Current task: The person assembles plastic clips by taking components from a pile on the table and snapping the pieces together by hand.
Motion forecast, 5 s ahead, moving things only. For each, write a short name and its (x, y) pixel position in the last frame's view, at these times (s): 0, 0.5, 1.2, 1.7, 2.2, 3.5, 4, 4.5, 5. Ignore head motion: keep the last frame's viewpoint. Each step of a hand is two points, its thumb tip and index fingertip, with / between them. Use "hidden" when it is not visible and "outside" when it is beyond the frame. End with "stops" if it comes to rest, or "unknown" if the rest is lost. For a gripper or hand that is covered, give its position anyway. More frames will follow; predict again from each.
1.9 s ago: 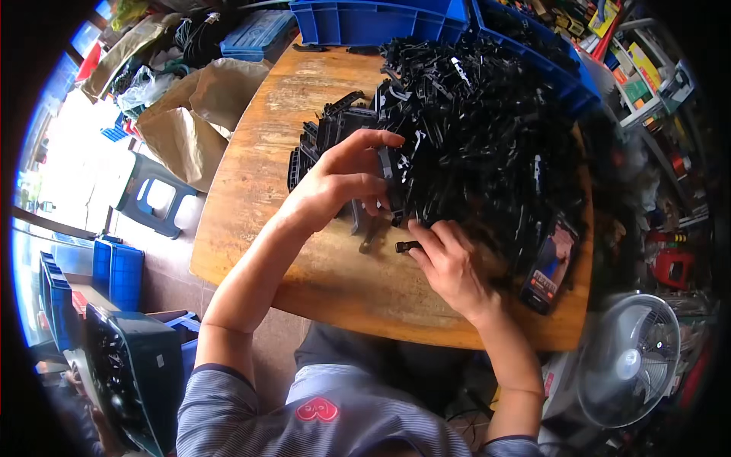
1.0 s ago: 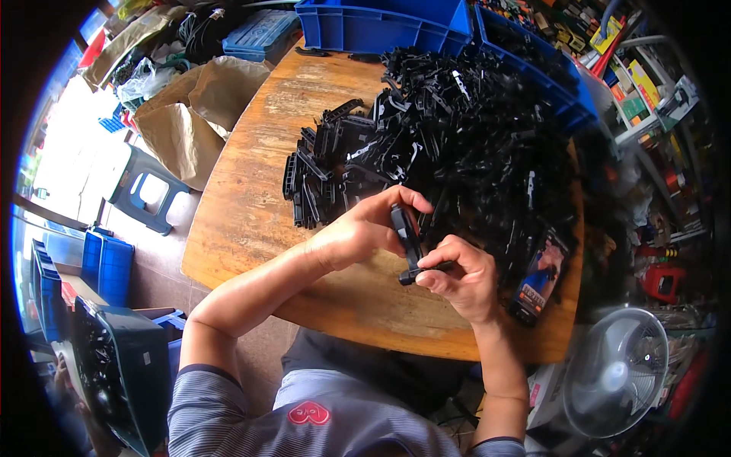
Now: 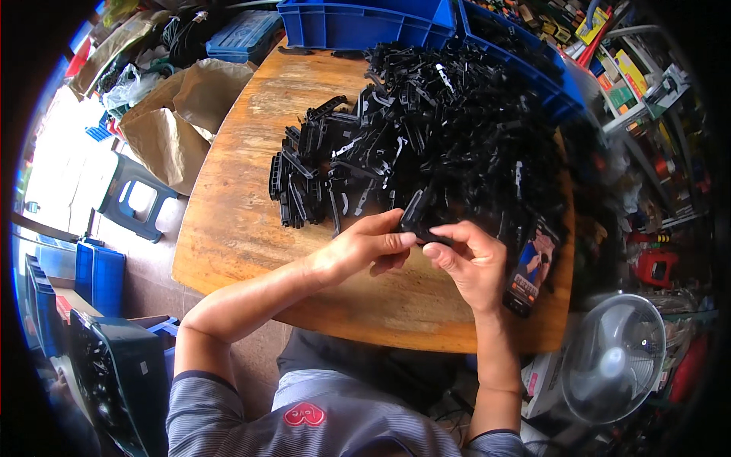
black plastic clip body: (416, 213) (416, 224) (423, 226) (413, 210) (422, 234) (391, 234) hidden hidden hidden
small black plastic clip lever: hidden hidden hidden hidden hidden (433, 253) (446, 243) (442, 231) (436, 240)
left hand: (415, 229)/(417, 244) (419, 250)/(418, 252) (421, 244)/(413, 260) (411, 226)/(403, 246) (418, 259)/(396, 248) (395, 245)/(398, 228) (329, 191)/(343, 172) (345, 203)/(355, 193) (381, 224)/(399, 202)
right hand: (424, 249)/(431, 229) (441, 241)/(441, 229) (485, 230)/(475, 203) (472, 240)/(466, 233) (420, 269)/(435, 210) (435, 252)/(437, 238) (432, 252)/(440, 236) (440, 245)/(441, 226) (434, 247)/(432, 233)

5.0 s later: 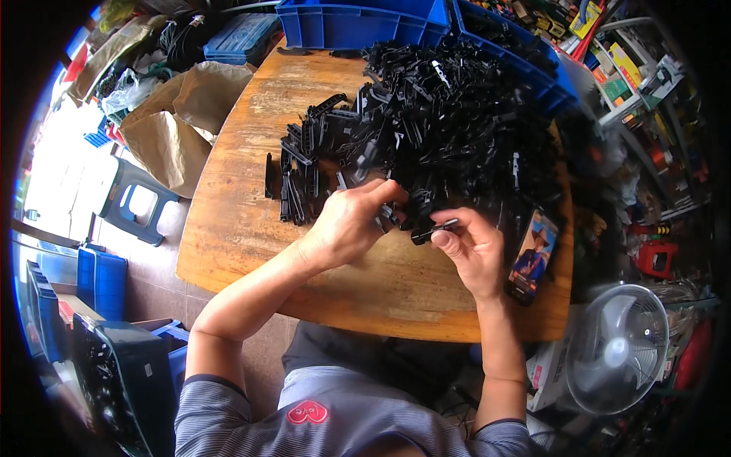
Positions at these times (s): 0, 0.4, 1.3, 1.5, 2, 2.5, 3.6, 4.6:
black plastic clip body: (391, 215) (389, 220) (396, 217) (395, 208) (419, 232) (419, 243) (420, 246) hidden
left hand: (381, 216)/(399, 194) (402, 223)/(405, 202) (406, 227)/(413, 209) (410, 240)/(413, 222) (413, 252)/(414, 228) (410, 264)/(413, 239) (411, 262)/(415, 238) (351, 224)/(365, 198)
right hand: (434, 236)/(432, 223) (434, 230)/(431, 221) (433, 246)/(438, 235) (449, 240)/(454, 225) (429, 247)/(439, 229) (422, 264)/(437, 217) (420, 263)/(441, 229) (430, 244)/(432, 235)

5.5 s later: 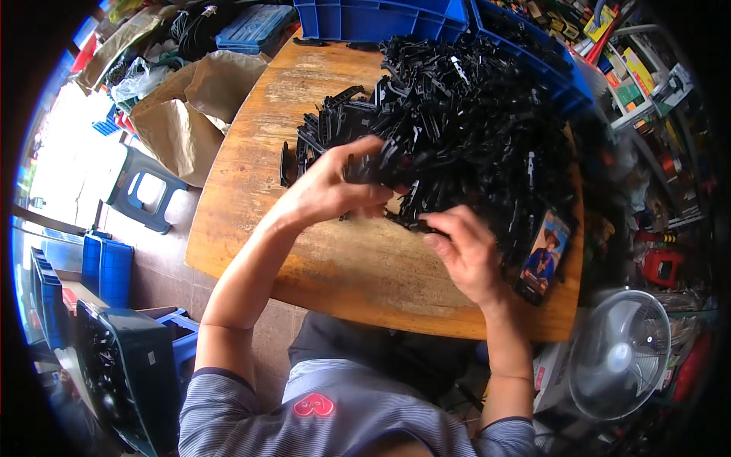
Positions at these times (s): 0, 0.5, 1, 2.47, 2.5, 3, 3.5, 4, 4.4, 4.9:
small black plastic clip lever: (420, 226) (448, 232) (457, 243) hidden hidden hidden hidden hidden hidden hidden
black plastic clip body: (377, 169) (440, 216) (437, 238) hidden hidden hidden hidden hidden hidden hidden
small black plastic clip lever: hidden hidden hidden (480, 240) (479, 242) (433, 243) (436, 231) (442, 234) (446, 246) hidden
black plastic clip body: hidden hidden hidden (393, 165) (403, 180) (403, 198) (426, 223) (433, 226) (435, 240) (428, 227)
left hand: (391, 192)/(398, 167) (420, 242)/(423, 219) (428, 258)/(429, 230) (394, 185)/(395, 167) (403, 193)/(407, 172) (395, 208)/(401, 193) (407, 233)/(424, 211) (429, 246)/(424, 219) (431, 259)/(424, 239) (416, 238)/(421, 213)
right hand: (426, 240)/(428, 224) (444, 241)/(458, 227) (439, 255)/(456, 226) (491, 217)/(493, 205) (481, 247)/(484, 233) (444, 249)/(453, 233) (443, 241)/(450, 234) (443, 243)/(458, 224) (435, 259)/(450, 232) (418, 239)/(436, 215)

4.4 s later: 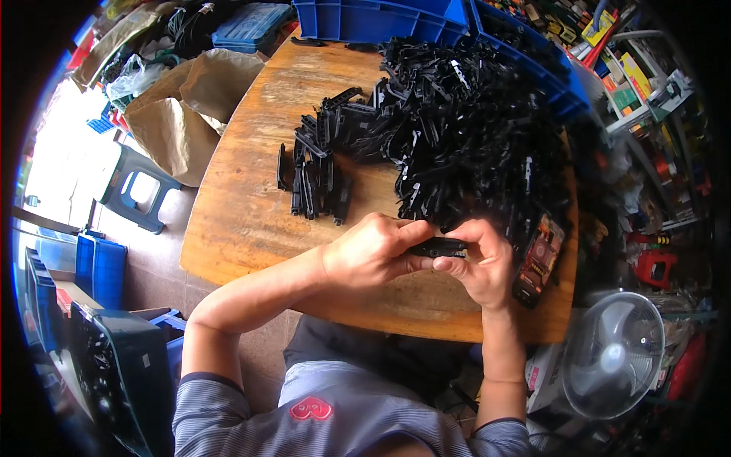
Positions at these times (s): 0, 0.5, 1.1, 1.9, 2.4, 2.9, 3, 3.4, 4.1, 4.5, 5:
black plastic clip body: (434, 246) (428, 232) hidden hidden hidden hidden hidden hidden hidden hidden hidden
black plastic clip body: hidden hidden (393, 214) (427, 240) (419, 272) hidden hidden hidden hidden hidden hidden
small black plastic clip lever: hidden hidden (437, 243) (442, 253) (440, 274) hidden hidden hidden hidden hidden hidden
black plastic clip body: hidden hidden hidden hidden hidden hidden (327, 209) (367, 177) (403, 200) (418, 220) (429, 241)
left hand: (431, 264)/(424, 245) (415, 244)/(421, 219) (362, 225)/(377, 210) (422, 268)/(416, 236) (408, 286)/(413, 261) (301, 199)/(321, 181) (304, 202)/(324, 190) (393, 206)/(390, 184) (420, 228)/(419, 225) (422, 244)/(421, 229) (423, 253)/(431, 229)
right hand: (435, 264)/(450, 237) (418, 244)/(436, 221) (438, 243)/(442, 225) (431, 264)/(443, 246) (421, 284)/(440, 259) (427, 238)/(415, 216) (425, 235)/(416, 215) (473, 206)/(475, 200) (470, 230)/(476, 212) (446, 242)/(457, 232) (434, 252)/(457, 219)

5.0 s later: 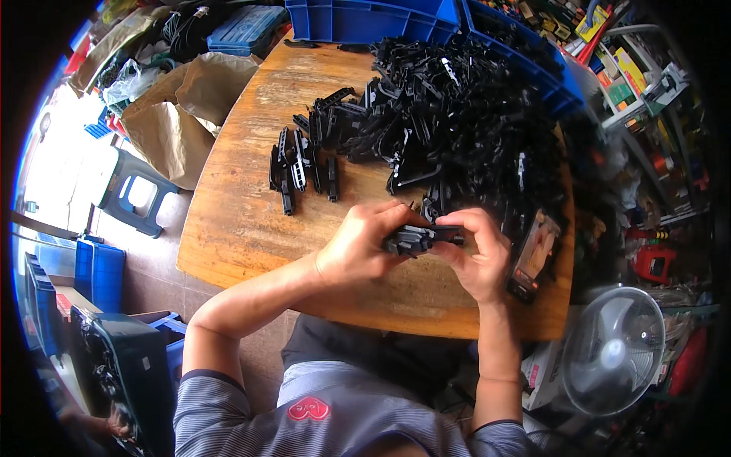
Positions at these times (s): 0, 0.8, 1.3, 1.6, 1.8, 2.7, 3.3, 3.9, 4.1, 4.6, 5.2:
small black plastic clip lever: hidden hidden (399, 216) (399, 216) (401, 224) (433, 227) (435, 226) hidden hidden hidden hidden
black plastic clip body: (332, 179) (332, 179) (338, 182) (354, 189) (362, 192) (413, 216) (420, 220) (420, 241) (394, 235) hidden hidden
small black plastic clip lever: hidden hidden hidden hidden hidden hidden hidden hidden hidden (413, 214) (432, 232)
black plastic clip body: hidden hidden hidden hidden hidden (319, 166) (319, 166) (319, 166) (319, 166) (355, 148) (412, 216)
left hand: (415, 250)/(422, 225) (415, 257)/(433, 172) (323, 169)/(332, 164) (344, 199)/(347, 187) (350, 198)/(363, 185) (402, 241)/(406, 211) (414, 245)/(408, 212) (408, 257)/(423, 227) (380, 241)/(398, 215) (357, 164)/(360, 148) (411, 234)/(417, 221)
right hand: (426, 248)/(448, 214) (399, 271)/(420, 204) (531, 23)/(551, 19) (426, 210)/(418, 197) (419, 234)/(410, 219) (423, 239)/(430, 223) (420, 232)/(435, 202) (410, 256)/(429, 242) (404, 258)/(407, 228) (426, 226)/(425, 213) (423, 241)/(428, 223)

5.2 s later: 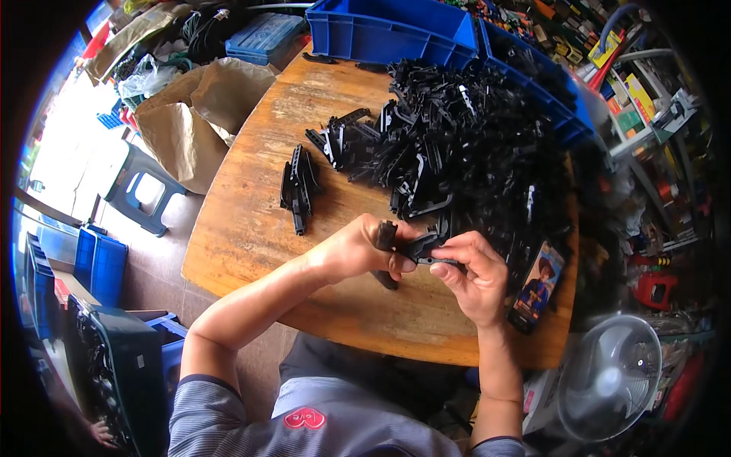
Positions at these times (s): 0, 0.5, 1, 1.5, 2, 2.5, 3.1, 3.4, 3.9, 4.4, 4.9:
black plastic clip body: (420, 246) (424, 239) (426, 244) (434, 243) (434, 252) (437, 268) (420, 265) (522, 144) hidden hidden hidden
left hand: (418, 263)/(425, 249) (420, 270)/(419, 253) (418, 272)/(416, 253) (415, 278)/(413, 249) (404, 280)/(409, 254) (406, 287)/(413, 263) (421, 284)/(436, 232) (312, 172)/(311, 147) (315, 171)/(320, 139) (345, 224)/(355, 209) (346, 208)/(348, 186)
right hand: (429, 270)/(435, 253) (439, 273)/(446, 255) (441, 276)/(448, 255) (428, 268)/(435, 248) (420, 282)/(439, 231) (416, 284)/(439, 254) (406, 288)/(418, 249) (509, 142)/(526, 135) (454, 242)/(457, 225) (478, 243)/(482, 232) (467, 265)/(475, 248)

